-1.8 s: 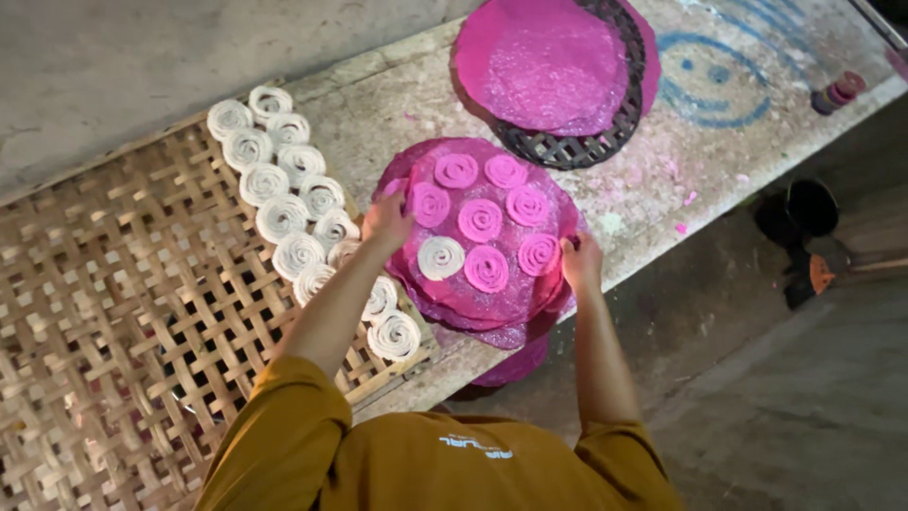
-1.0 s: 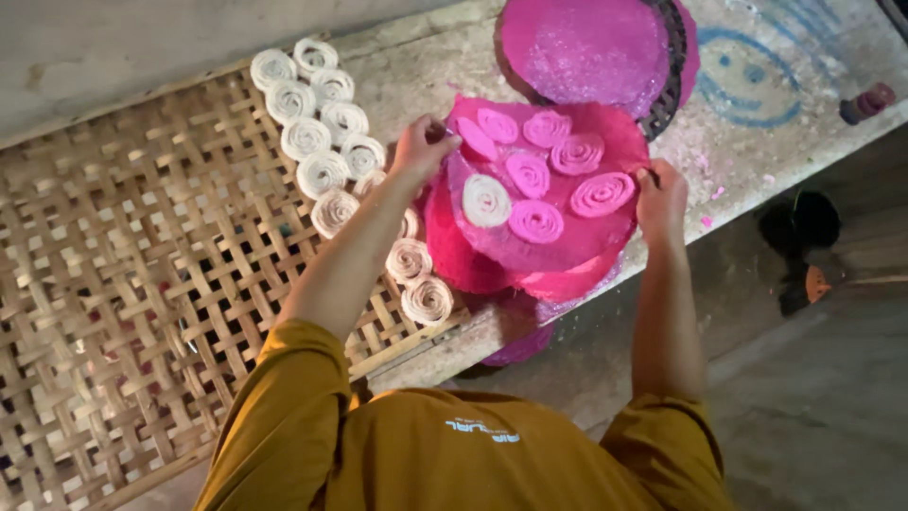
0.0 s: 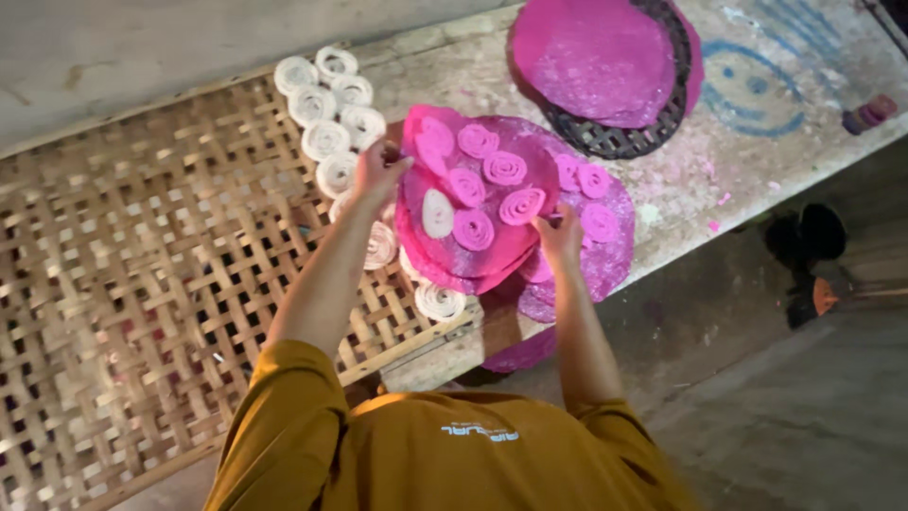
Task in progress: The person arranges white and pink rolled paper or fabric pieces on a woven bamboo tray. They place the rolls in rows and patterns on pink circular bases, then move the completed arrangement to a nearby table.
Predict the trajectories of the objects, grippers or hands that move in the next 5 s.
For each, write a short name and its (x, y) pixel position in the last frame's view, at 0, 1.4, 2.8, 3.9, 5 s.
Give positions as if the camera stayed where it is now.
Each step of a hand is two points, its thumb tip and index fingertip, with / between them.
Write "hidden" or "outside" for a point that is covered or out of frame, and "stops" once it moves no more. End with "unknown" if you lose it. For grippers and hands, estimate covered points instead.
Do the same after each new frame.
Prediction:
round pink sheet: (475, 196) (125, 313) stops
white spiral roll: (437, 213) (41, 339) stops
pink spiral roll: (430, 153) (104, 278) stops
pink spiral roll: (438, 136) hidden (203, 236) (216, 225) (444, 254)
pink spiral roll: (478, 141) (182, 238) (449, 238) (413, 241) (413, 241)
pink spiral roll: (504, 168) (182, 308) stops
pink spiral roll: (465, 186) hidden (118, 311) stops
pink spiral roll: (521, 206) (169, 367) stops
pink spiral roll: (472, 229) (85, 361) stops
left hand: (411, 160)/(401, 155) (186, 249)/(179, 240) (212, 249)/(201, 242) (222, 231)/(211, 206) (432, 262)/(443, 250)
right hand: (533, 217)/(550, 207) (234, 248)/(237, 244) (461, 239)/(472, 229) (401, 247)/(400, 234) (463, 271)/(460, 262)

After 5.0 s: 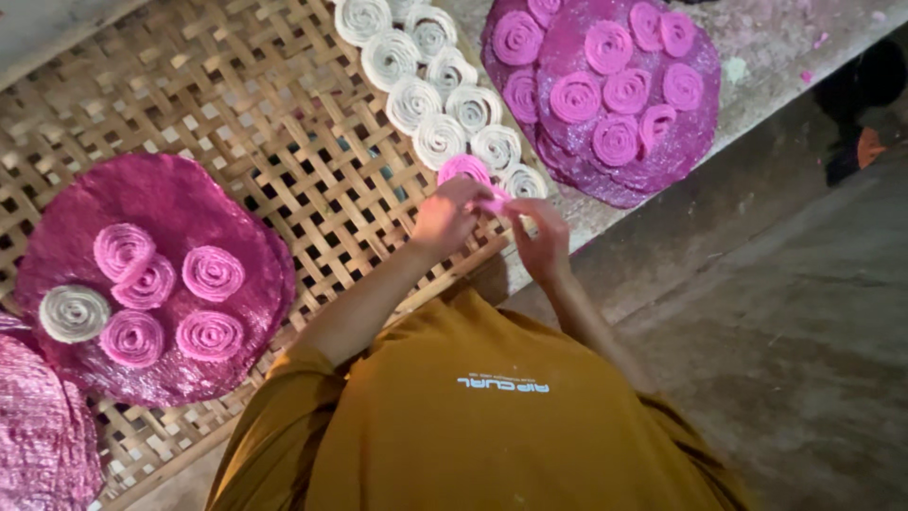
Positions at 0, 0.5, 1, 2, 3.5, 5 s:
pink spiral roll: (123, 251) (123, 251) (123, 251) (168, 269) (308, 7) outside
pink spiral roll: (491, 203) (486, 225) (492, 224) hidden (485, 248) (485, 248)
pink spiral roll: (213, 273) (213, 273) (213, 273) (213, 273) (213, 273) (310, 255)
pink spiral roll: (145, 280) (145, 280) (145, 280) (145, 280) (208, 231) (352, 33)
left hand: (475, 211)/(487, 197) (476, 231)/(481, 214) (491, 216)/(489, 203) (204, 307)/(167, 300) (194, 222)/(192, 218) (318, 266)/(311, 254)
right hand: (511, 221)/(508, 210) (506, 235)/(514, 227) (513, 230)/(519, 222) (210, 258)/(196, 255) (291, 37)/(287, 33) (316, 215)/(312, 255)

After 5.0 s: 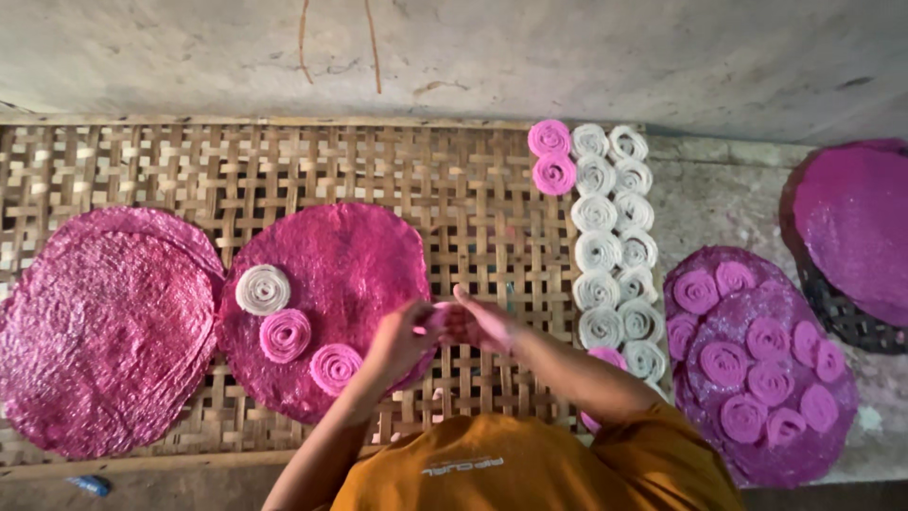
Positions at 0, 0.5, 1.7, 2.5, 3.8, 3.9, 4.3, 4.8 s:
round pink sheet: (328, 309) (328, 309) (328, 309) (328, 309) (328, 309) (328, 309) (364, 311) (267, 263)
white spiral roll: (263, 290) (263, 290) (265, 284) (405, 285) (572, 258) stops
pink spiral roll: (443, 319) (544, 200) (567, 194) stops
pink spiral roll: (336, 369) (336, 369) (336, 369) (336, 369) (438, 340) (473, 344) (570, 294) (580, 292)
pink spiral roll: (285, 335) (291, 323) (505, 253) (571, 225) stops
left hand: (429, 326)/(428, 312) (286, 325)/(259, 309) (318, 287)/(307, 275) (395, 302)/(393, 290) (441, 372)/(441, 353) (472, 380)/(467, 353) (435, 363)/(431, 334) (165, 309)/(184, 298)
right hand: (461, 289)/(435, 316) (549, 196)/(551, 177) (515, 253)/(509, 245) (451, 292)/(436, 298) (498, 326)/(480, 331) (503, 348)/(481, 347) (577, 305)/(593, 287) (510, 302)/(509, 286)

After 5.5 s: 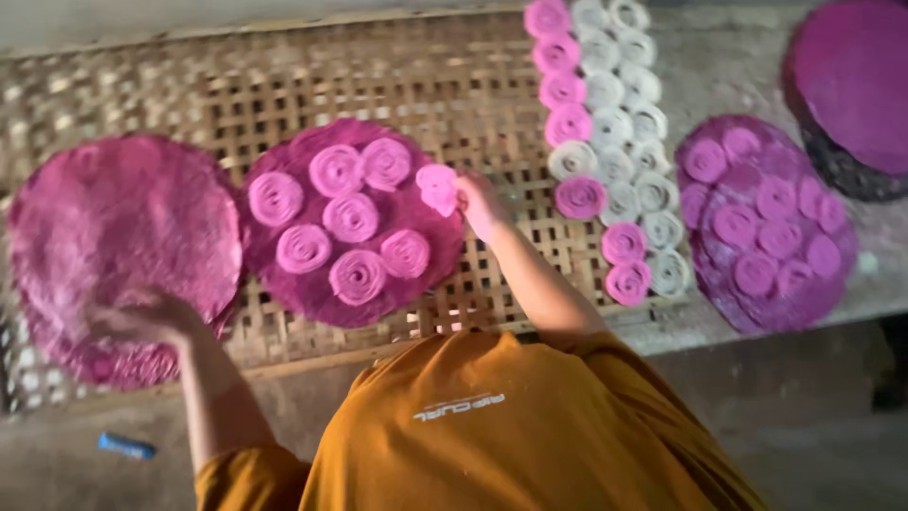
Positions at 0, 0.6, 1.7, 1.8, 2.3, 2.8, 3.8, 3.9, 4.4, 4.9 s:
round pink sheet: (125, 248) (154, 255) stops
pink spiral roll: (437, 187) (603, 235) (599, 249) stops
pink spiral roll: (384, 163) (412, 159) (624, 273) (626, 271) (635, 270) (634, 271) (636, 272) (634, 270) hidden hidden
pink spiral roll: (404, 253) (404, 253) (432, 251) (431, 250) (433, 251) (433, 257) (623, 306) (623, 303) hidden hidden
pink spiral roll: (336, 170) (336, 170) (336, 170) (336, 170) (336, 170) (336, 170) (336, 170) (336, 170) (336, 170) (363, 173)
pink spiral roll: (275, 197) (275, 197) (275, 197) (275, 197) (275, 197) (275, 197) (275, 197) (275, 197) (275, 197) (291, 221)
left hand: (117, 266)/(88, 278) (389, 161)/(381, 140) (452, 260)/(452, 236) (451, 259)/(449, 235) (447, 258)/(445, 234) (443, 254)/(435, 237) (599, 283)/(640, 259) (585, 275)/(625, 247) (304, 242)/(279, 220) (276, 232)/(260, 237)
right hand: (449, 174)/(443, 172) (608, 234)/(625, 215) (623, 275)/(631, 260) (626, 272)/(637, 256) (637, 272)/(646, 261) (629, 264)/(641, 262) (639, 305)/(658, 287) (636, 296)/(658, 279) (365, 214)/(362, 199) (362, 165)/(362, 162)

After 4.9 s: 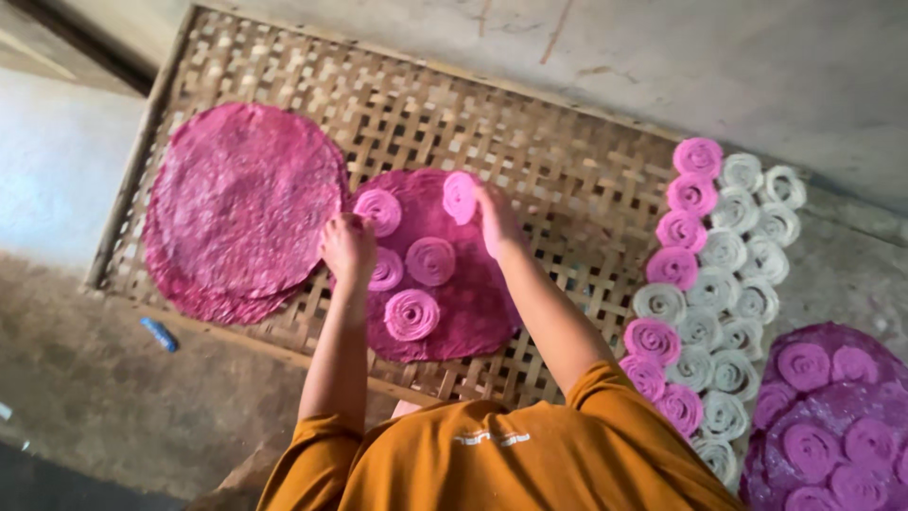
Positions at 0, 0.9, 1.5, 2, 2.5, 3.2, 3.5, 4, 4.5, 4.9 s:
pink spiral roll: (460, 197) (650, 137) (680, 135) stops
pink spiral roll: (377, 213) (391, 216) (588, 200) (653, 167) (672, 172) stops
pink spiral roll: (430, 261) (430, 261) (430, 261) (431, 260) (528, 254) (630, 207) (638, 204) (636, 207) (632, 208) (664, 216)
pink spiral roll: (411, 314) (411, 314) (411, 314) (411, 314) (411, 314) (411, 316) (411, 313) (412, 315) (412, 318) (438, 312)
left hand: (369, 221)/(353, 220) (392, 216)/(382, 206) (488, 224)/(488, 205) (412, 252)/(403, 237) (510, 294)/(507, 268) (406, 311)/(397, 289) (404, 312)/(397, 291) (405, 313)/(397, 292) (404, 313)/(394, 294) (428, 304)/(428, 298)
right hand: (468, 193)/(468, 190) (660, 132)/(674, 114) (588, 189)/(578, 180) (657, 162)/(665, 133) (533, 239)/(527, 255) (641, 205)/(651, 186) (596, 213)/(603, 203) (648, 213)/(648, 205) (628, 208)/(634, 208) (594, 226)/(597, 228)

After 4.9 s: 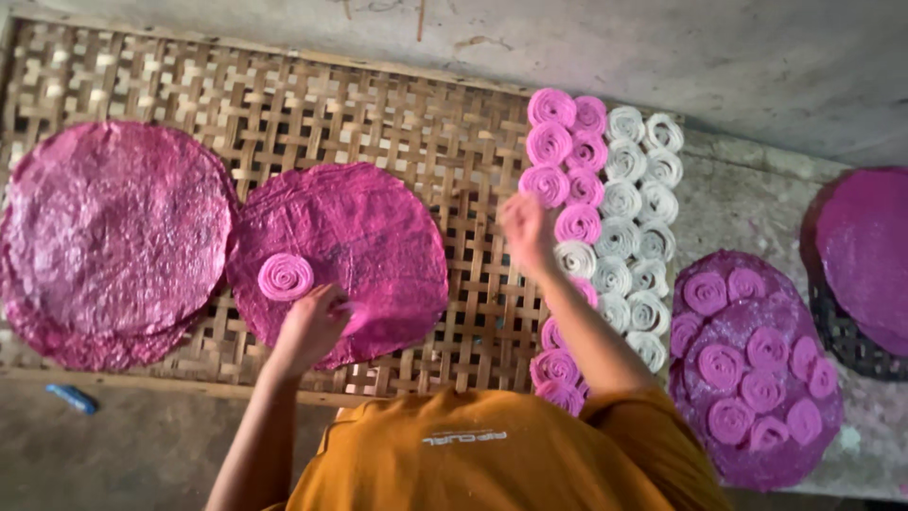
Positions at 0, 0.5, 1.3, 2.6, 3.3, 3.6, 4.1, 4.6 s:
round pink sheet: (338, 264) (338, 264) (338, 264) (338, 264) (372, 264) (264, 199) (193, 219) hidden
pink spiral roll: (355, 312) (531, 214) (550, 208) (554, 214) (574, 224) stops
pink spiral roll: (285, 277) (323, 263) (360, 263) (565, 261) stops
left hand: (348, 306)/(348, 299) (344, 264)/(336, 245) (366, 276)/(365, 269) (538, 209)/(538, 191) (319, 198)/(315, 190) (160, 201)/(154, 201) (133, 254)/(75, 254) unknown
right hand: (504, 205)/(508, 207) (534, 212)/(532, 210) (467, 251)/(445, 259) (567, 213)/(576, 193) (503, 217)/(516, 205) (518, 253)/(523, 243) (535, 285)/(538, 278) (712, 381)/(725, 378)

